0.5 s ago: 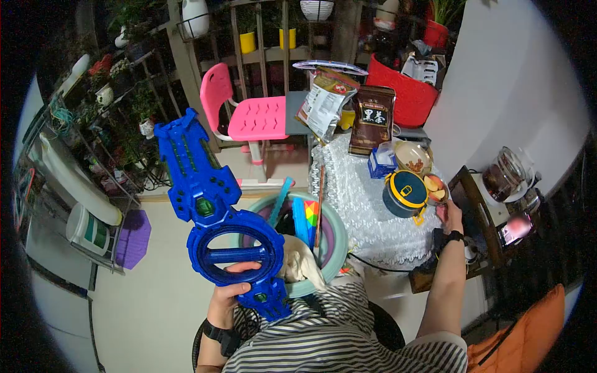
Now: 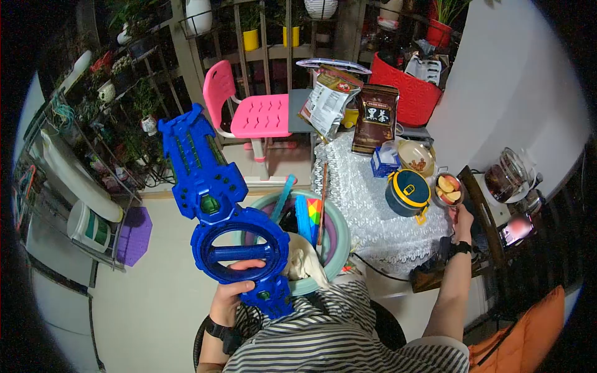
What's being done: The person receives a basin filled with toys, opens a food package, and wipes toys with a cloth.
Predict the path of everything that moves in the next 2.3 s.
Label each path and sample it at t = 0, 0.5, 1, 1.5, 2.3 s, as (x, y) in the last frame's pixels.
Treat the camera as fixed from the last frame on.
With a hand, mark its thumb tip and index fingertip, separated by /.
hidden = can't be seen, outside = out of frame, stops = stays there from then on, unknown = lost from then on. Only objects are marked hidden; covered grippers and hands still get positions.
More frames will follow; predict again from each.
metal bowl of apple slices: (448, 189) (427, 194) (375, 209) stops
right hand: (457, 204)/(455, 205) (449, 212)/(444, 214) (394, 225)/(391, 228) (397, 217)/(405, 207) (390, 199)/(395, 193)

